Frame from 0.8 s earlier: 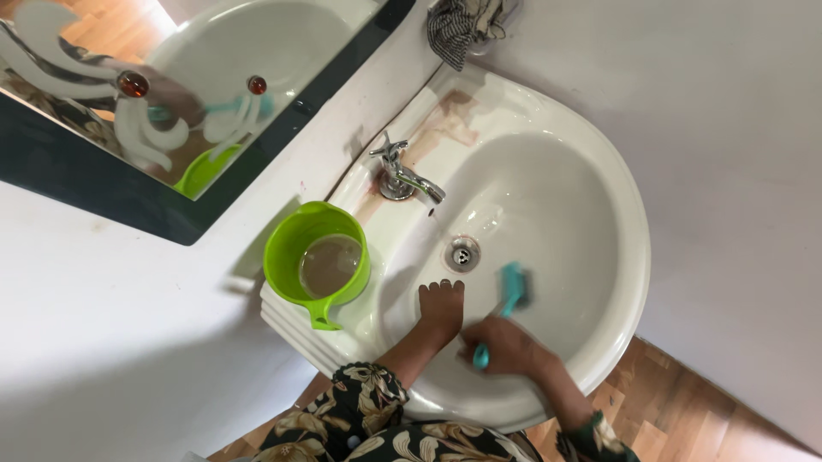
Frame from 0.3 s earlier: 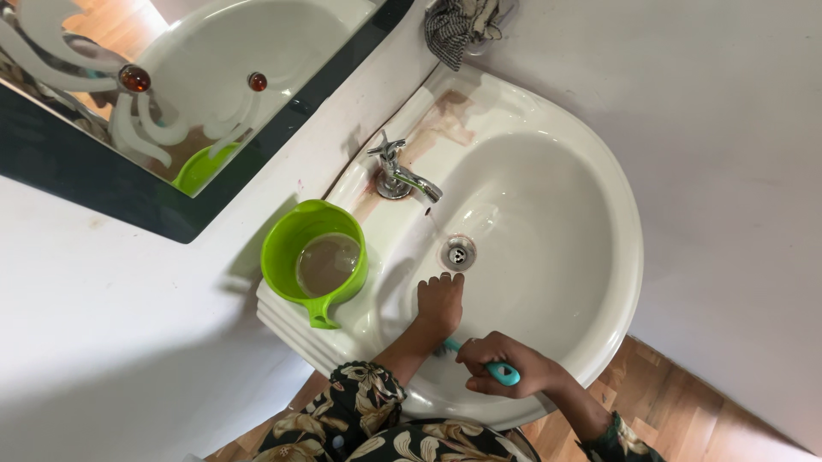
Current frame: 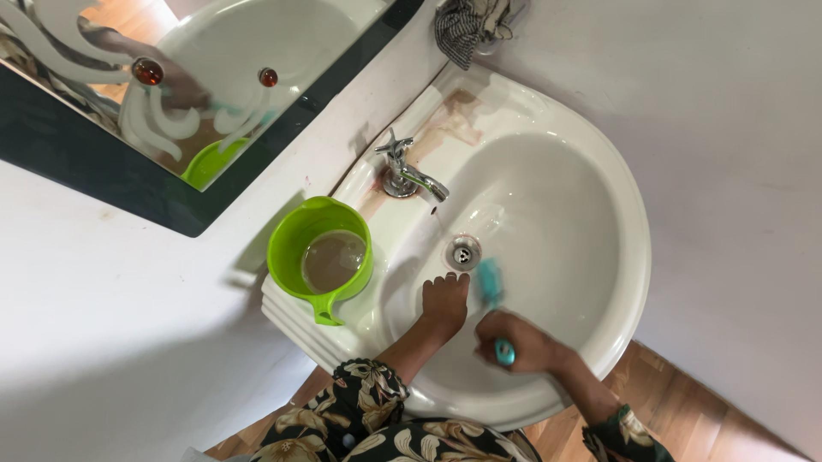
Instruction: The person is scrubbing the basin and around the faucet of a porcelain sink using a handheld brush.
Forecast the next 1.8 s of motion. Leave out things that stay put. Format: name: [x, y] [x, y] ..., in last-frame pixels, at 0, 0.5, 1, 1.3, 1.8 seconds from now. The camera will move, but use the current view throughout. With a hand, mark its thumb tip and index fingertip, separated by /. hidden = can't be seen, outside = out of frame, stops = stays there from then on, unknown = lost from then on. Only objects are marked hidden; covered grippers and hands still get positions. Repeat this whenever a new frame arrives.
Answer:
teal scrub brush: [495, 311] [467, 347] [464, 332] [503, 259] [484, 295]
left hand: [454, 297]/[459, 285] [457, 294]/[461, 282] [481, 276]/[491, 264] [489, 288]/[495, 279] [494, 295]/[505, 287]
right hand: [481, 355]/[496, 351] [466, 384]/[480, 372] [496, 355]/[473, 349] [524, 277]/[510, 273] [520, 329]/[498, 314]

